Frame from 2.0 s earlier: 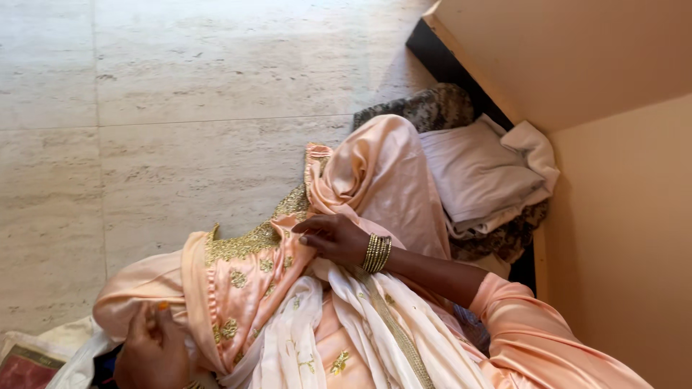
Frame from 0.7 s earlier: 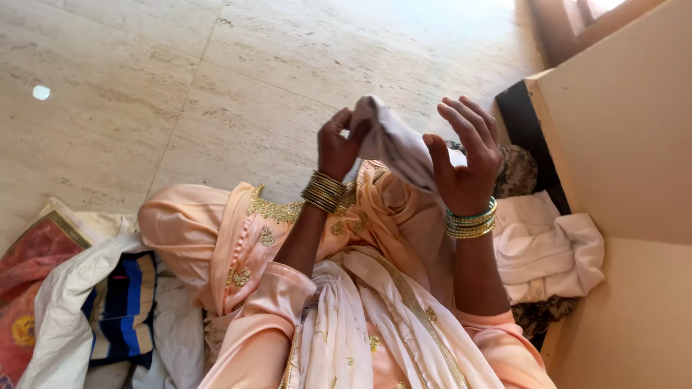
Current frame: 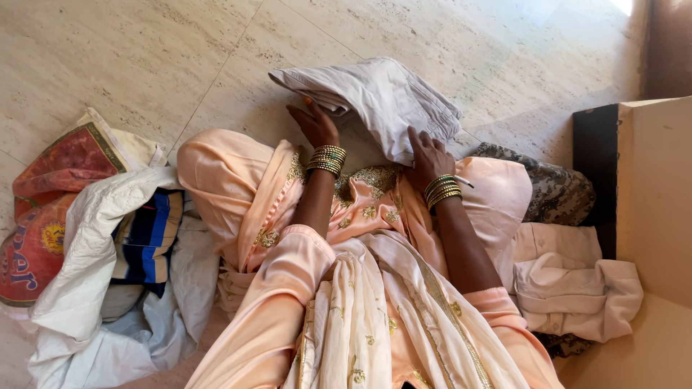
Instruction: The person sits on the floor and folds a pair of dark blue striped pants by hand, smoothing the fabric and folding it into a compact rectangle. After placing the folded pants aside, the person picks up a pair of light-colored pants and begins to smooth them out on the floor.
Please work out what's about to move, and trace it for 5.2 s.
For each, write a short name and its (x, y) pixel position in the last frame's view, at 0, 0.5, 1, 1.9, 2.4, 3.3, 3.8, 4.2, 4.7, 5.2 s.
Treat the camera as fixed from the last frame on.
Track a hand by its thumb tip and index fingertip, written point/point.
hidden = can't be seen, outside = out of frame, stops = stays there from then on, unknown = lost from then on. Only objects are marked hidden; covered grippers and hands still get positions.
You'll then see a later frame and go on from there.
light grey drawstring pants: (378, 99) (410, 90) (274, 92) (315, 75) (334, 79) (324, 74) (324, 74) (324, 74) (324, 74) (325, 68)
left hand: (311, 98)/(285, 105) (387, 79)/(386, 68) (246, 76)/(229, 95) (340, 99)/(305, 72) (318, 100)/(281, 81) (372, 126)/(349, 88) (364, 127)/(345, 91) (364, 128)/(349, 90) (357, 96)/(330, 81) (305, 68)/(261, 57)
right hand: (408, 173)/(412, 127) (434, 111)/(472, 92) (358, 149)/(401, 110) (448, 85)/(463, 66) (396, 139)/(401, 116) (405, 154)/(433, 119) (413, 195)/(413, 168) (517, 180)/(537, 166) (376, 95)/(383, 68) (379, 110)/(393, 82)

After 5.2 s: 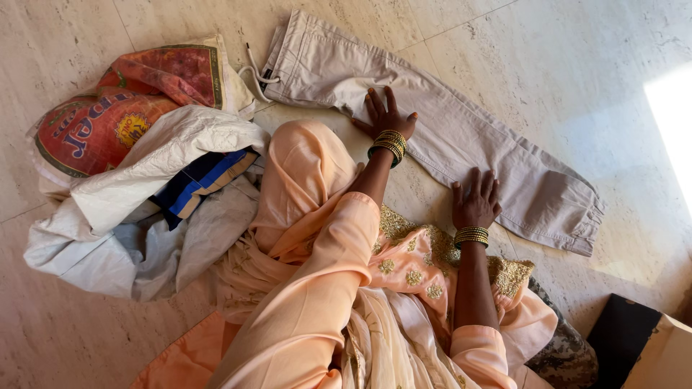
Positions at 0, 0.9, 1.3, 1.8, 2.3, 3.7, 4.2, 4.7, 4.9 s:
light grey drawstring pants: (430, 124) (428, 118) (419, 115) (419, 117) (417, 112) (427, 114) (422, 109) (426, 113) (429, 115)
left hand: (415, 115)/(386, 86) (456, 165)/(452, 132) (451, 161)/(446, 131) (452, 162)/(446, 132) (452, 162)/(446, 131) (455, 161)/(450, 129) stops
right hand: (455, 183)/(478, 168) (502, 175)/(524, 162) (542, 176)/(563, 167) (566, 172)/(569, 175) (580, 201)/(602, 199) (470, 179)/(509, 154) (610, 190)/(616, 182) (612, 201)/(622, 194) (578, 184)/(586, 170)

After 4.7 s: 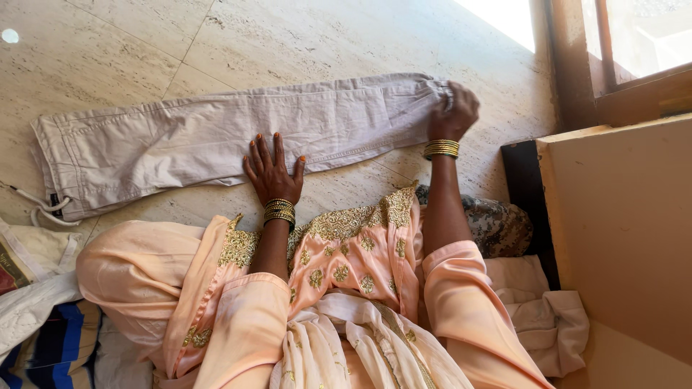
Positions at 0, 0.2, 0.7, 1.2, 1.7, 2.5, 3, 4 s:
light grey drawstring pants: (243, 135) (250, 134) (259, 139) (254, 130) (261, 122) (291, 147) (233, 95) (251, 101)
left hand: (302, 156)/(275, 132) (302, 157)/(275, 132) (277, 130)/(264, 113) (262, 96)/(258, 93) (244, 103)/(207, 80) (136, 108)/(141, 109) (47, 146)/(30, 144) (270, 153)/(230, 144)
right hand: (448, 96)/(450, 85) (416, 99)/(414, 83) (424, 99)/(418, 99) (436, 95)/(437, 90) (436, 106)/(468, 87) (485, 114)/(484, 105) (453, 115)/(461, 108) (359, 120)/(364, 95)

